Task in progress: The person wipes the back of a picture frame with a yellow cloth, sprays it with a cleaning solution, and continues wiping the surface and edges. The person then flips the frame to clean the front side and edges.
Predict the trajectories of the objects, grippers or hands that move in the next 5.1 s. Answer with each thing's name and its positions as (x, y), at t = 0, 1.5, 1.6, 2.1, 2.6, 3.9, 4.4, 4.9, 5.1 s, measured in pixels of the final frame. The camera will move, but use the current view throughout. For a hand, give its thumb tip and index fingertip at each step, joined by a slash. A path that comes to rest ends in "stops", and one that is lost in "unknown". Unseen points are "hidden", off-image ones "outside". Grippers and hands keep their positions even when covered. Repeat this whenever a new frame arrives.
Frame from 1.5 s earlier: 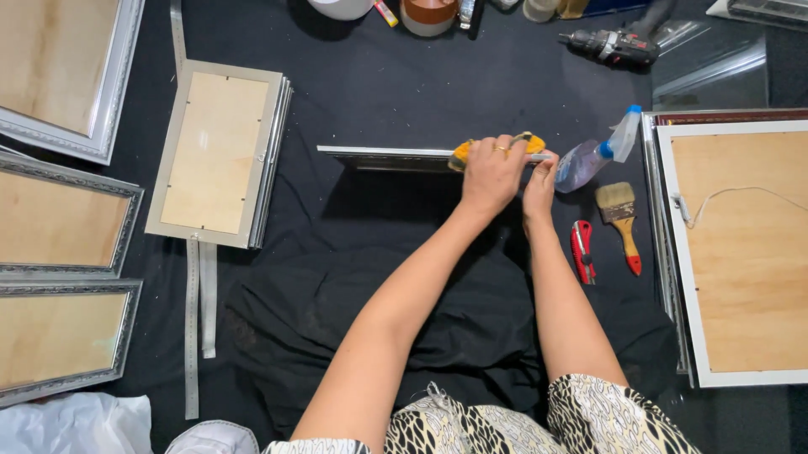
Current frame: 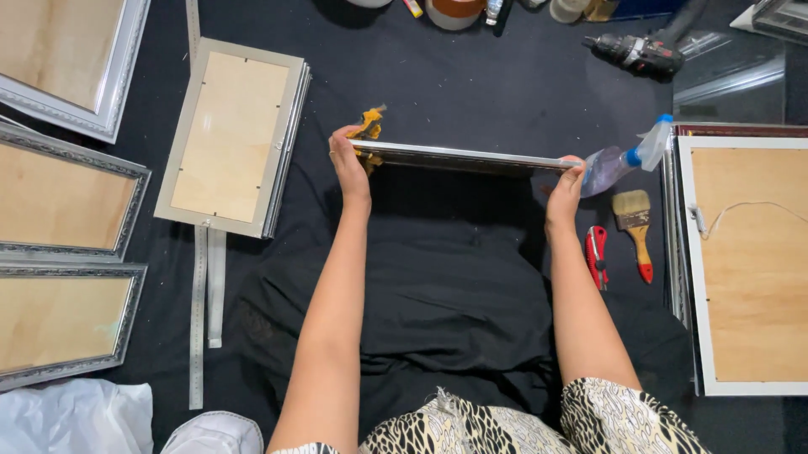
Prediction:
silver picture frame: (461, 160) (475, 148) (484, 148) (481, 144) (484, 149) (478, 163) (481, 161) (482, 164) (497, 162)
yellow cloth: (367, 134) (448, 115) (468, 115) (525, 118) (449, 116) (475, 144) (408, 141) (409, 173) (407, 178)
left hand: (333, 137)/(357, 131) (531, 135)/(494, 111) (553, 139)/(514, 117) (597, 149)/(572, 112) (495, 138)/(481, 103) (523, 162)/(516, 138) (352, 150)/(402, 121) (416, 172)/(399, 151) (421, 168)/(405, 153)
right hand: (585, 164)/(564, 157) (535, 172)/(554, 164) (551, 156)/(555, 143) (560, 139)/(538, 113) (562, 144)/(549, 115) (557, 157)/(541, 135) (570, 157)/(553, 130) (569, 169)/(552, 140) (582, 160)/(554, 138)

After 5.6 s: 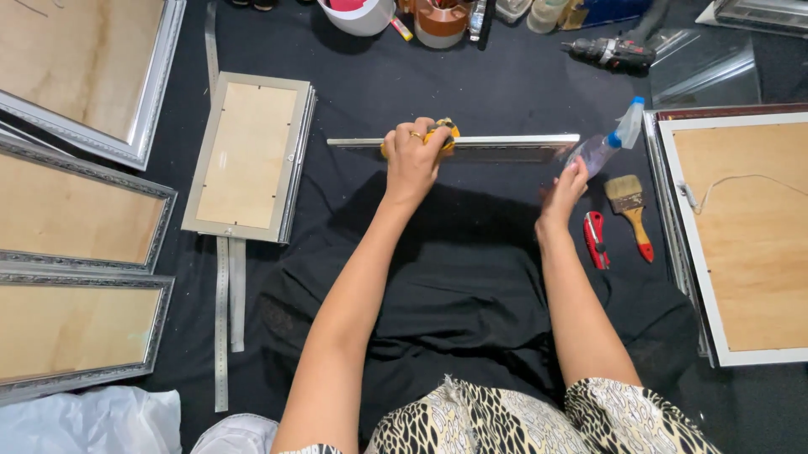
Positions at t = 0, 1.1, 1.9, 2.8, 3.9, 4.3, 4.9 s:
silver picture frame: (457, 149) (447, 171) (446, 172) (445, 172) (450, 175) stops
yellow cloth: (429, 136) (461, 158) (526, 156) (464, 153) (339, 141) (361, 162) (368, 191)
left hand: (451, 148)/(447, 135) (503, 193)/(495, 150) (576, 182)/(566, 144) (491, 169)/(481, 146) (322, 146)/(327, 148) (322, 161)/(353, 154) (340, 169)/(350, 173)
right hand: (577, 164)/(579, 156) (561, 165)/(549, 162) (557, 162)/(531, 159) (556, 163)/(520, 183) (555, 165)/(523, 175) (561, 162)/(528, 172) (561, 161)/(532, 163)

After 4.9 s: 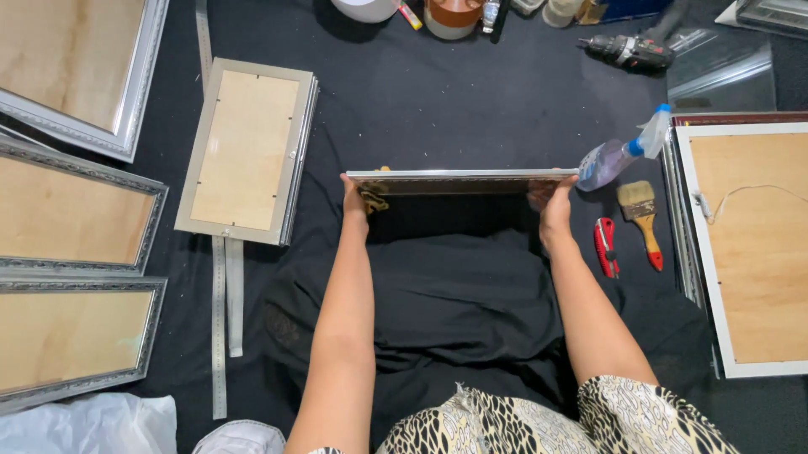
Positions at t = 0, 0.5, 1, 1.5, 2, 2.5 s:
silver picture frame: (460, 182) (477, 156) (494, 140) (494, 145) (479, 142) (472, 145)
yellow cloth: (372, 192) (378, 142) (446, 122) (455, 124) (538, 119) (495, 125)
left hand: (344, 168)/(353, 171) (415, 152)/(379, 140) (516, 139)/(499, 120) (524, 145)/(506, 126) (605, 146)/(582, 103) (571, 136)/(549, 112)
right hand: (581, 170)/(547, 169) (578, 171)/(542, 165) (559, 155)/(549, 149) (572, 147)/(547, 111) (567, 145)/(544, 117) (559, 142)/(544, 117)

